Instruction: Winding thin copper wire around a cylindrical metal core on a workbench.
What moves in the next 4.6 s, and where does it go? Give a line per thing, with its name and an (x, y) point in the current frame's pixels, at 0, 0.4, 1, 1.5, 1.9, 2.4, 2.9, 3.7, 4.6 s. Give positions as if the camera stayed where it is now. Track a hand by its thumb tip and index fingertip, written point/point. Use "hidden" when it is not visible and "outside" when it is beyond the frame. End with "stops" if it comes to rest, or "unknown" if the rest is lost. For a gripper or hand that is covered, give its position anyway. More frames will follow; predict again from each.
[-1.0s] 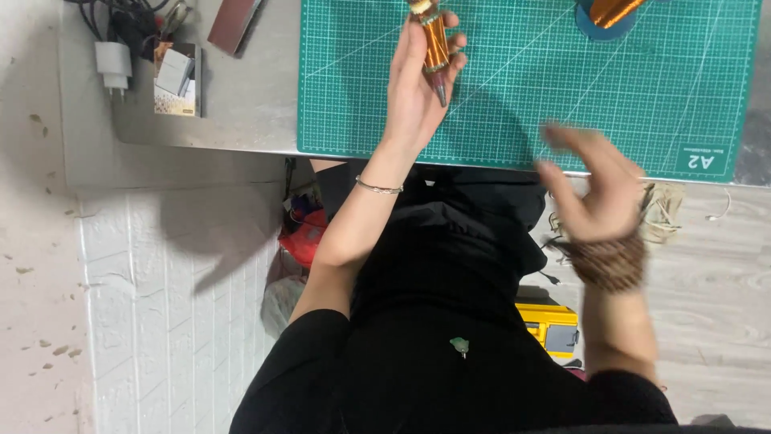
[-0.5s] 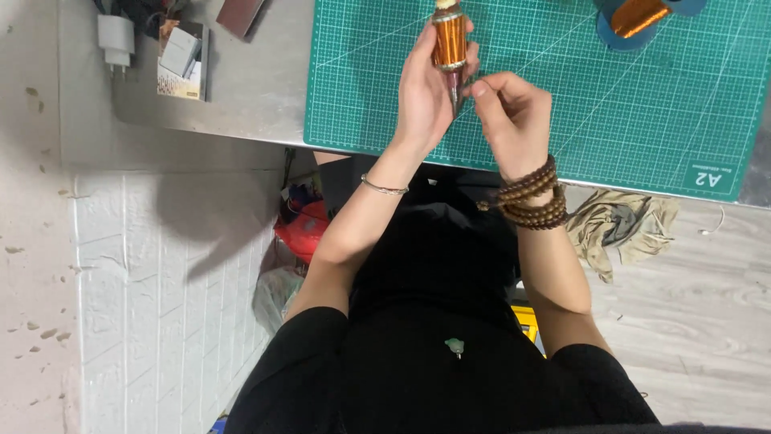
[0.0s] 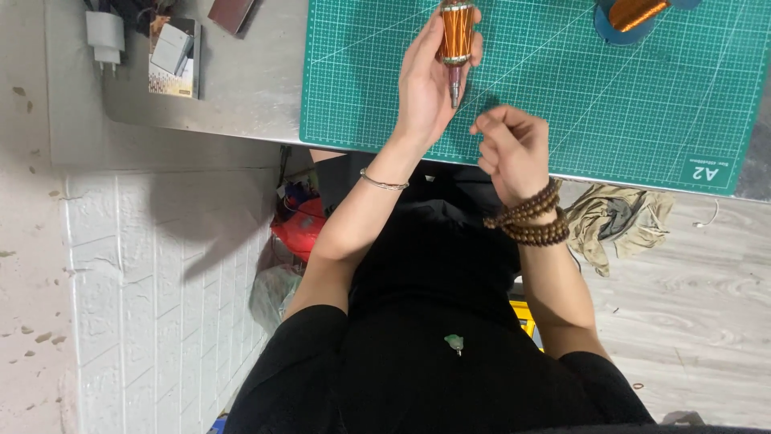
copper-wound cylindrical metal core: (455, 34) (468, 25) (489, 22) (476, 19) (488, 38) stops
thin copper wire strand: (470, 111) (470, 109) (459, 174) (462, 183) (459, 187) (477, 190) (535, 164) (470, 247) (510, 203)
left hand: (439, 21)/(473, 6) (446, 8)/outside (485, 39)/(476, 5) (480, 25)/outside (467, 85)/(478, 57) (461, 189)/(460, 187) (394, 77)/(392, 84) (395, 101)/(389, 122) (500, 207)/(502, 209)
right hand: (479, 117)/(473, 132) (474, 169)/(469, 181) (459, 190)/(456, 204) (463, 207)/(463, 221) (474, 209)/(468, 220) (511, 207)/(505, 216) (691, 256)/(682, 256) unknown

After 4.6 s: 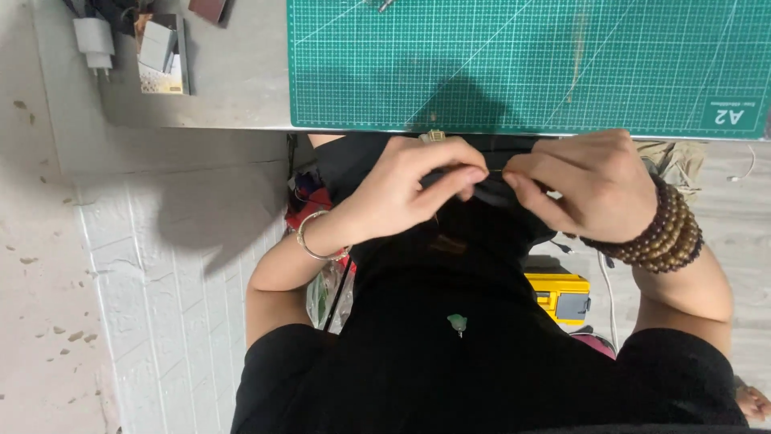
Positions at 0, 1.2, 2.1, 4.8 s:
thin copper wire strand: (495, 171) (396, 212) (450, 81) outside
left hand: (481, 175)/(486, 178) (251, 156)/(264, 128) (441, 82)/(440, 80) outside
right hand: (510, 181)/(510, 174) (595, 135)/(590, 133) (450, 93)/(457, 84) unknown

